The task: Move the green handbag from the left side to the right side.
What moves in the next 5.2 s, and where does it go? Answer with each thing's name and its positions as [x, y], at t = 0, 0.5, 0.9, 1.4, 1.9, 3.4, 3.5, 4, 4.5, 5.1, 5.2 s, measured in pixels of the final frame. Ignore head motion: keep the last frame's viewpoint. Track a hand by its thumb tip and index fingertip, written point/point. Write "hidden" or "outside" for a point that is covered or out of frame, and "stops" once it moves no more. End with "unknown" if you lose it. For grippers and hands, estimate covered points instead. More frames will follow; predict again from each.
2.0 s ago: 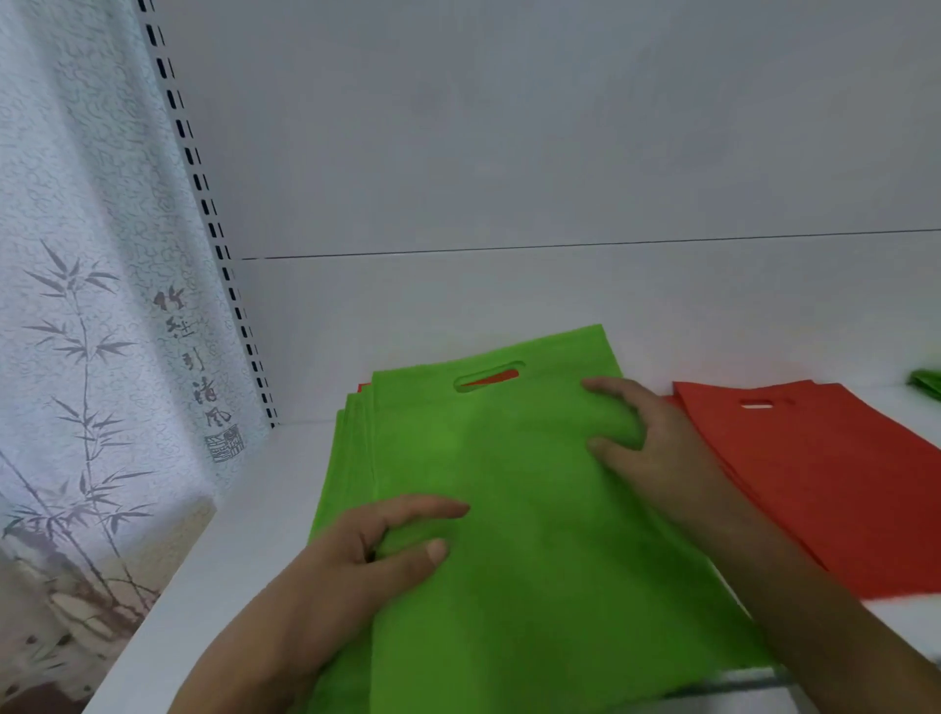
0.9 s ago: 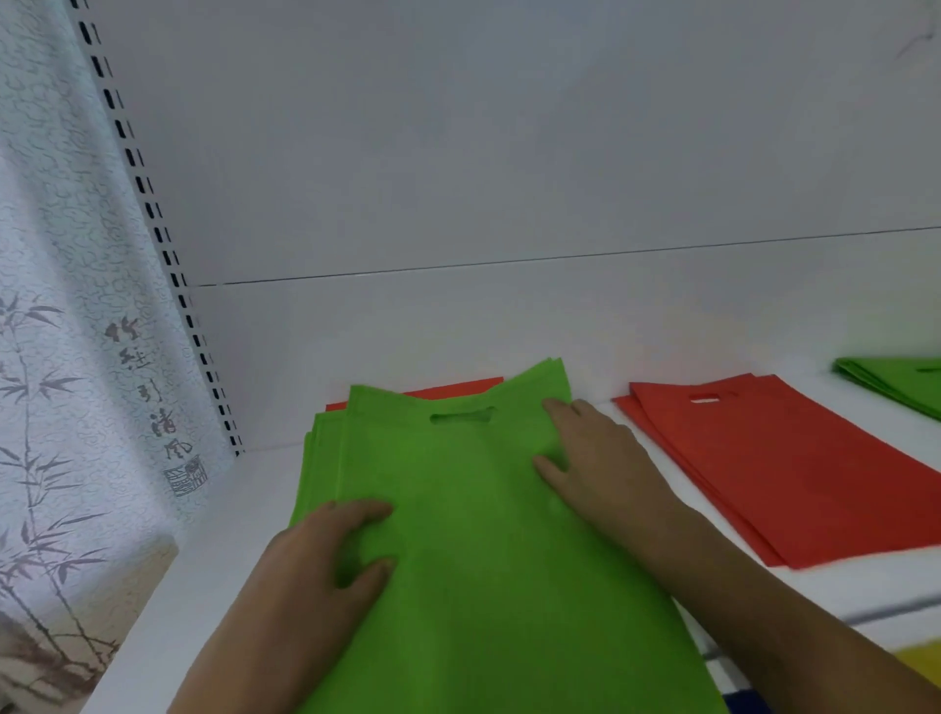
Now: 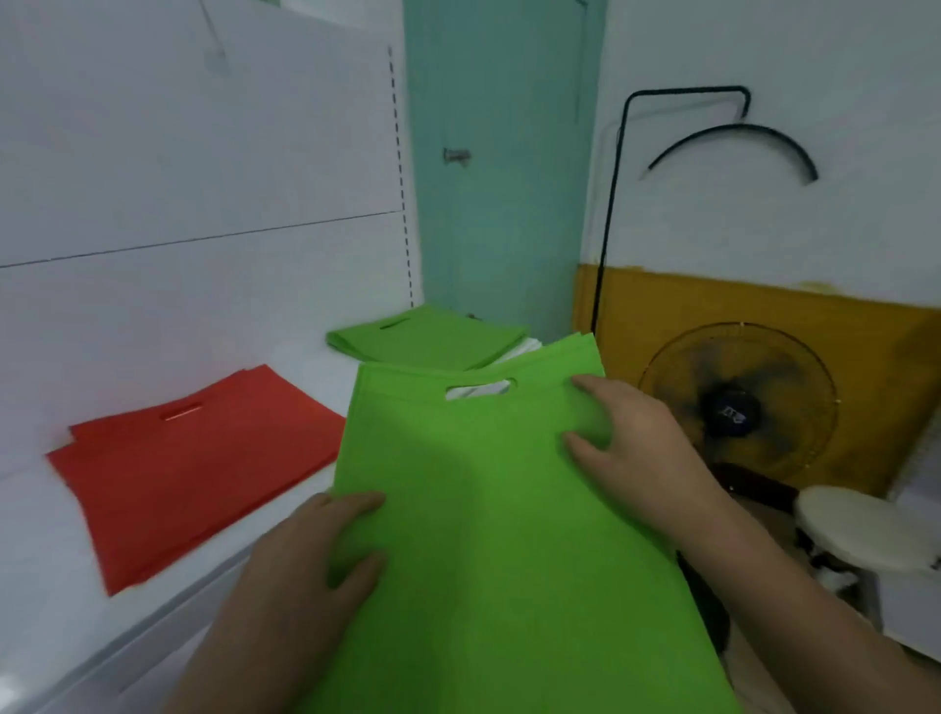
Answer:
green non-woven handbag: [493, 559] [558, 445] [506, 379] [449, 372] [431, 375] [454, 343] [452, 345] [449, 346] [441, 340] stops
left hand: [398, 547]/[395, 481] [525, 421]/[509, 387] [459, 348]/[458, 324] [423, 348]/[407, 331] [415, 342]/[407, 335] [468, 365]/[464, 350] [473, 353]/[468, 341] [478, 335]/[438, 343] [427, 347]/[398, 334] outside outside
right hand: [559, 431]/[569, 368] [609, 353]/[614, 308] [531, 302]/[529, 268] [461, 310]/[450, 287] [453, 313]/[443, 303] [489, 348]/[480, 355] [492, 340]/[484, 348] [497, 336]/[486, 341] [460, 336]/[443, 338] [174, 581]/[106, 570] [71, 680]/outside

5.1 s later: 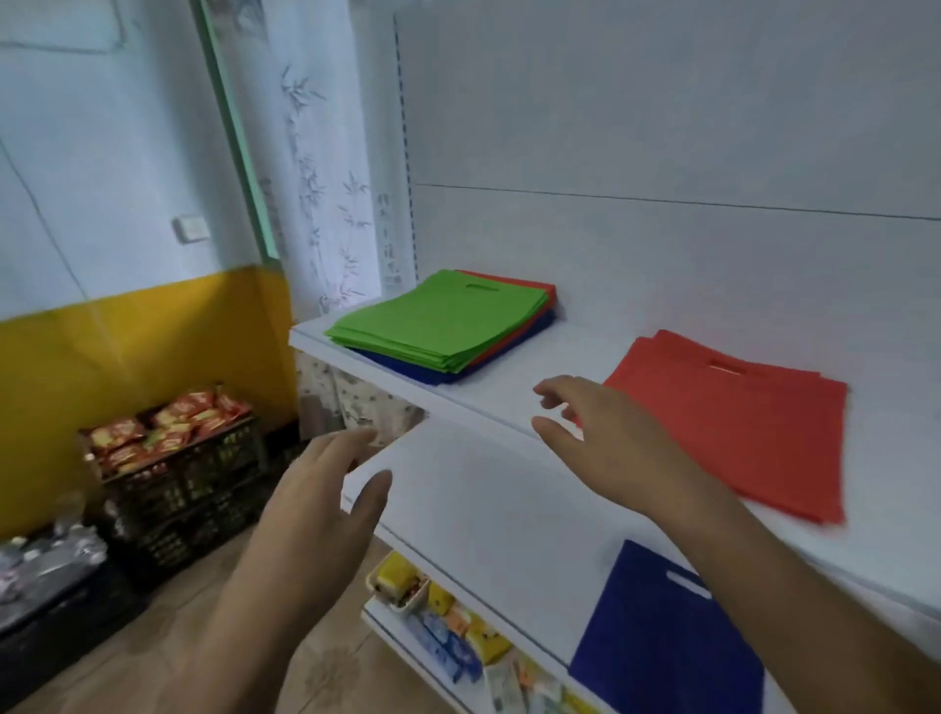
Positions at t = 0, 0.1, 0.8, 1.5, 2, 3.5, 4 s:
green non-woven handbag: [441, 312] [441, 312] [441, 312] [457, 324] [455, 322] [432, 351] [551, 442]
left hand: [389, 462]/[386, 416] [328, 463]/[326, 417] [343, 306]/[348, 291] [405, 306]/[408, 292] [401, 305]/[413, 289] [400, 317]/[421, 291] [509, 379]/[536, 354]
right hand: [532, 415]/[529, 383] [480, 407]/[483, 375] [475, 313]/[498, 305] [506, 323]/[517, 308] [509, 319]/[516, 297] [489, 323]/[521, 295] [658, 441]/[726, 406]

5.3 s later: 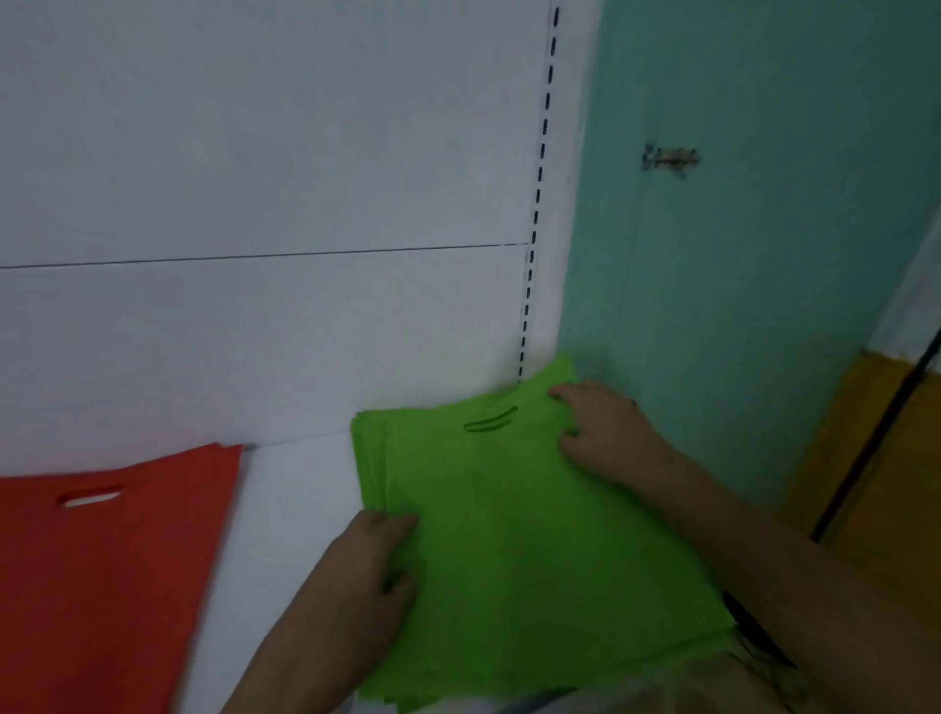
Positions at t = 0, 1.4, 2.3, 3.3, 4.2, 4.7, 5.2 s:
green non-woven handbag: [529, 537] hidden hidden hidden [459, 484] stops

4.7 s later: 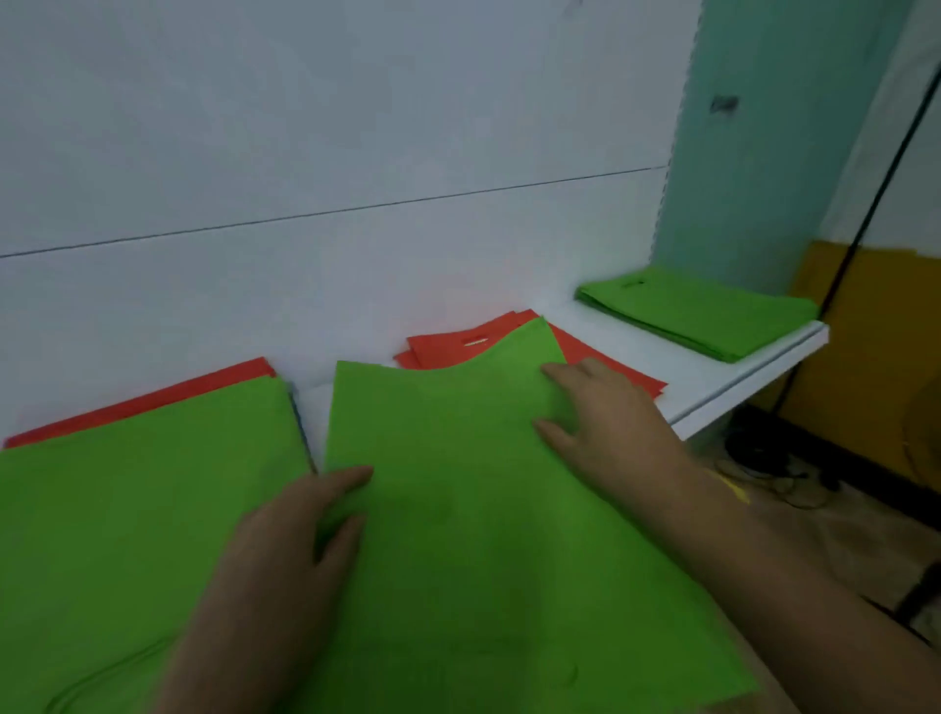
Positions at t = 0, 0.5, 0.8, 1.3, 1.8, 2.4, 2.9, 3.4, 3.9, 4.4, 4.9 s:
green non-woven handbag: [485, 530] [906, 465] [862, 388] [747, 322] [706, 334] [611, 298] stops
green non-woven handbag: [140, 530] [140, 530] [140, 530] [140, 530] [140, 530] [140, 530] [140, 530] [140, 530] [140, 530] [213, 529] [205, 543]
left hand: [367, 513]/[378, 448] [791, 447]/[783, 391] [780, 379]/[780, 339] [714, 311]/[695, 283] [725, 314]/[669, 310] [745, 312]/[736, 297] [788, 680]/[762, 638] outside [4, 677]/outside [95, 598]/[79, 550] [49, 602]/outside
right hand: [532, 417]/[540, 357] outside [901, 335]/[907, 301] [763, 279]/[762, 252] [709, 289]/[697, 274] [751, 284]/[728, 278] [644, 472]/[594, 452] [264, 515]/[253, 463] [277, 510]/[261, 462] [312, 454]/[307, 411] [289, 444]/[240, 371]

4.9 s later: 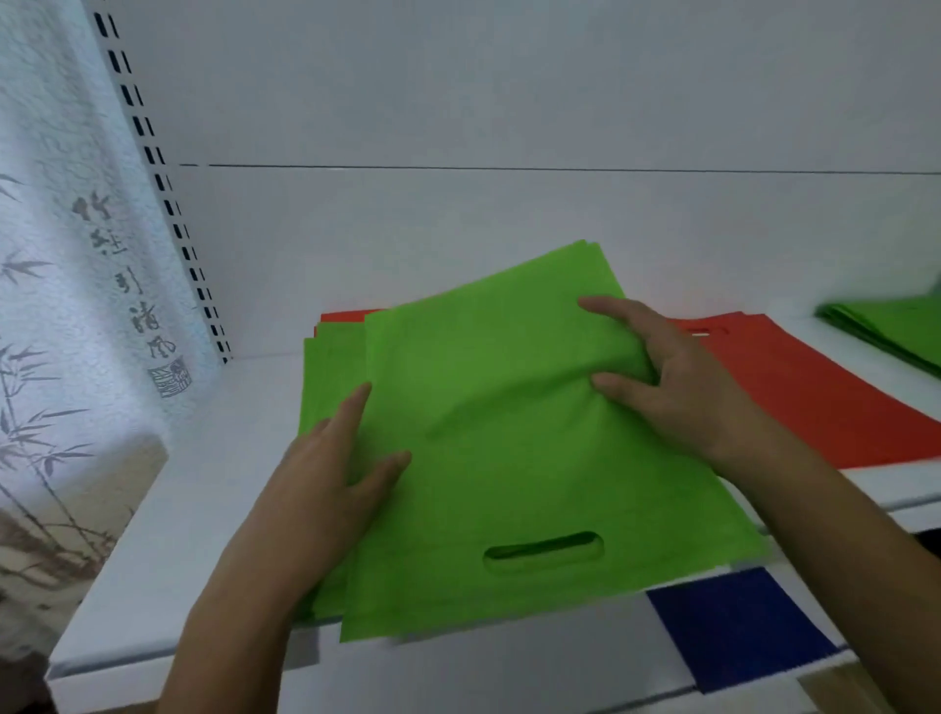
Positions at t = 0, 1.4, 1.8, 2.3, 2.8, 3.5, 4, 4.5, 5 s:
green non-woven handbag: [515, 442] outside outside outside outside outside stops
green non-woven handbag: [331, 375] [331, 375] [331, 375] [331, 375] [331, 375] [331, 375] [331, 375] [331, 375] [485, 439]
left hand: [408, 445]/[375, 367] outside outside outside outside outside outside [396, 541]/[372, 503] [457, 444]/[397, 415]
right hand: [591, 379]/[580, 300] outside outside outside outside outside [701, 456]/[638, 391] [525, 389]/[512, 337] [545, 397]/[545, 350]

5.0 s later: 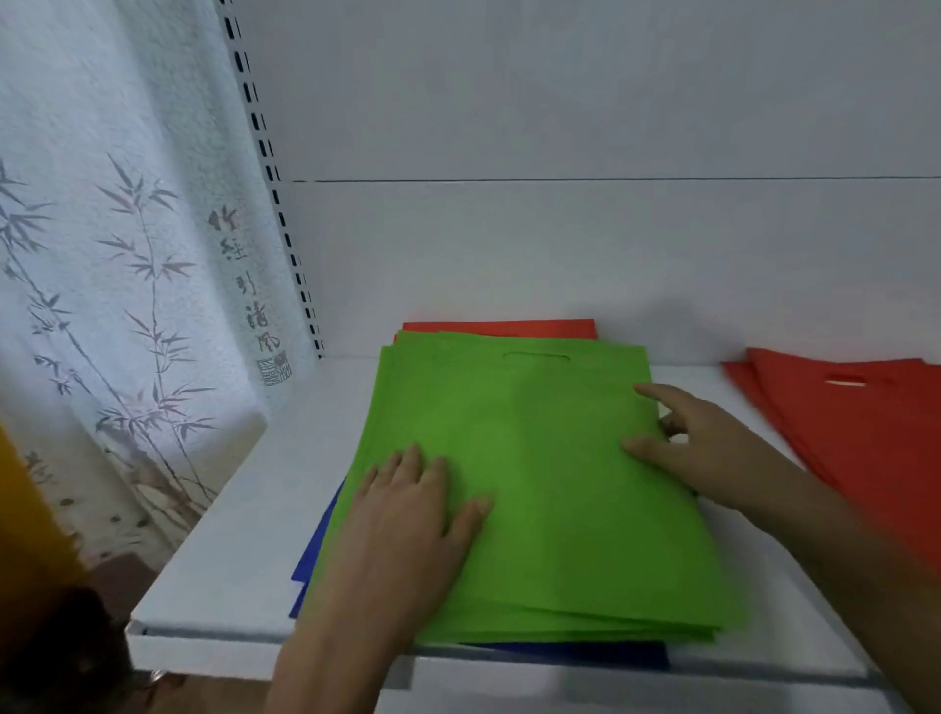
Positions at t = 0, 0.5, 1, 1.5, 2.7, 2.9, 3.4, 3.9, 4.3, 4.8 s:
green non-woven handbag: [551, 471] [545, 486] [556, 502] [586, 498] outside outside outside outside outside outside
left hand: [500, 487]/[450, 439] [423, 493]/[425, 440] [453, 476]/[447, 440] [465, 457]/[444, 380] outside outside outside outside outside outside
right hand: [619, 442]/[628, 386] [638, 451]/[626, 404] [630, 479]/[640, 380] [651, 419]/[638, 361] outside unknown

